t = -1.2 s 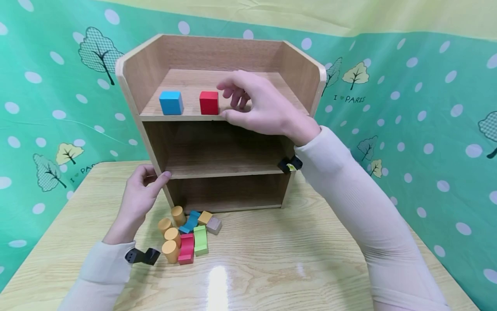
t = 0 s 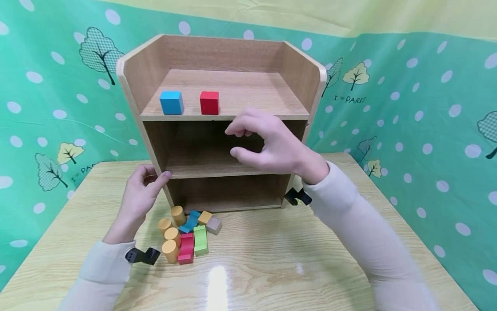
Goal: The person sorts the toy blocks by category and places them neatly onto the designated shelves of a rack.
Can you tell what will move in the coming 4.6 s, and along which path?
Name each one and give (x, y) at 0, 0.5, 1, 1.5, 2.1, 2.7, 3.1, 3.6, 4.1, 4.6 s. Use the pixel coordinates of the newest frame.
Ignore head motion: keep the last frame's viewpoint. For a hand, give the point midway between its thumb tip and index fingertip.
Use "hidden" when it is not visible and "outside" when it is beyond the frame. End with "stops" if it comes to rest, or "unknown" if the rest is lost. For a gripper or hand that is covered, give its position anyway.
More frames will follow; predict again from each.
right hand: (226, 144) (223, 165) (221, 183) (216, 196) (212, 204) (210, 209) (209, 211) (206, 214) (201, 216) (204, 221)

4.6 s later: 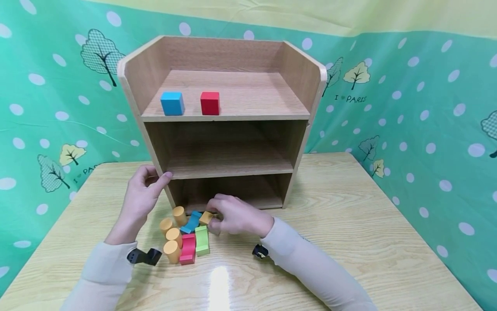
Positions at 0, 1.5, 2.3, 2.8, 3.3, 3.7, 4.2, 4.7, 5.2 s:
pale grey wooden cube: (214, 228) (217, 226) (218, 226) (219, 226) (219, 225) (219, 225) (218, 223) (219, 219) (221, 212)
right hand: (205, 221) (212, 226) (213, 227) (213, 228) (212, 227) (213, 227) (212, 225) (212, 220) (216, 215)

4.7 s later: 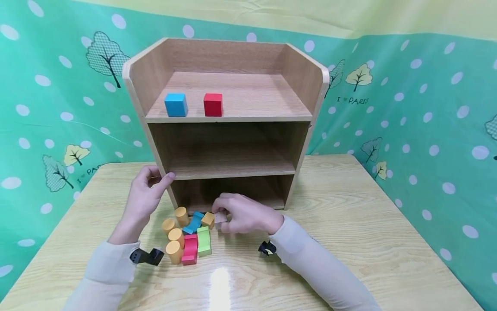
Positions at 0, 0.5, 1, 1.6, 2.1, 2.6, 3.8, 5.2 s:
pale grey wooden cube: (221, 219) (223, 213) (229, 206) (232, 196) (235, 183) (241, 174) (245, 147) (249, 108)
right hand: (214, 221) (218, 216) (224, 208) (228, 197) (230, 183) (237, 174) (243, 144) (245, 102)

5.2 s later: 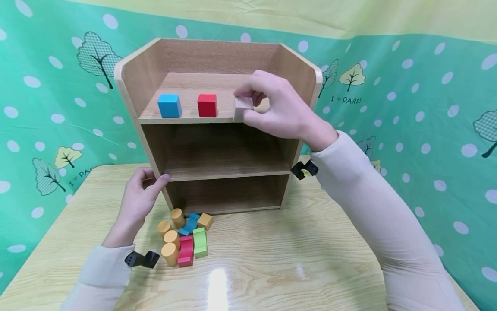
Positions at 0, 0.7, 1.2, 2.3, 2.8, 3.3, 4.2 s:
right hand: (239, 102) (237, 98) (235, 99) (247, 96) (256, 105) (260, 123) (242, 161)

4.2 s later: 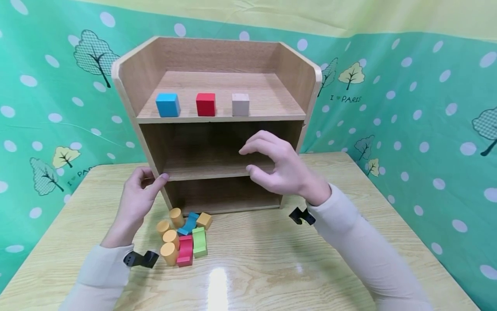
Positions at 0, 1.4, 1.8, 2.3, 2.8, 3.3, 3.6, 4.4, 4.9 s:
right hand: (241, 160) (224, 191) (220, 198) (214, 204) (209, 206) (207, 209) (205, 210) (201, 215) (199, 219)

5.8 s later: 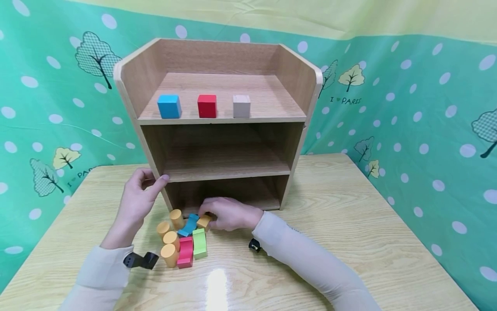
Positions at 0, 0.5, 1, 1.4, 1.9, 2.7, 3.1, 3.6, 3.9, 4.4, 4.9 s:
orange wooden cube: (204, 222) (208, 223) (210, 223) (213, 224) (213, 224) (220, 222) (223, 218) (227, 213) (232, 208) (238, 203) (248, 192)
right hand: (200, 223) (205, 224) (203, 226) (206, 227) (206, 228) (214, 224) (218, 220) (222, 215) (226, 210) (234, 203) (244, 192)

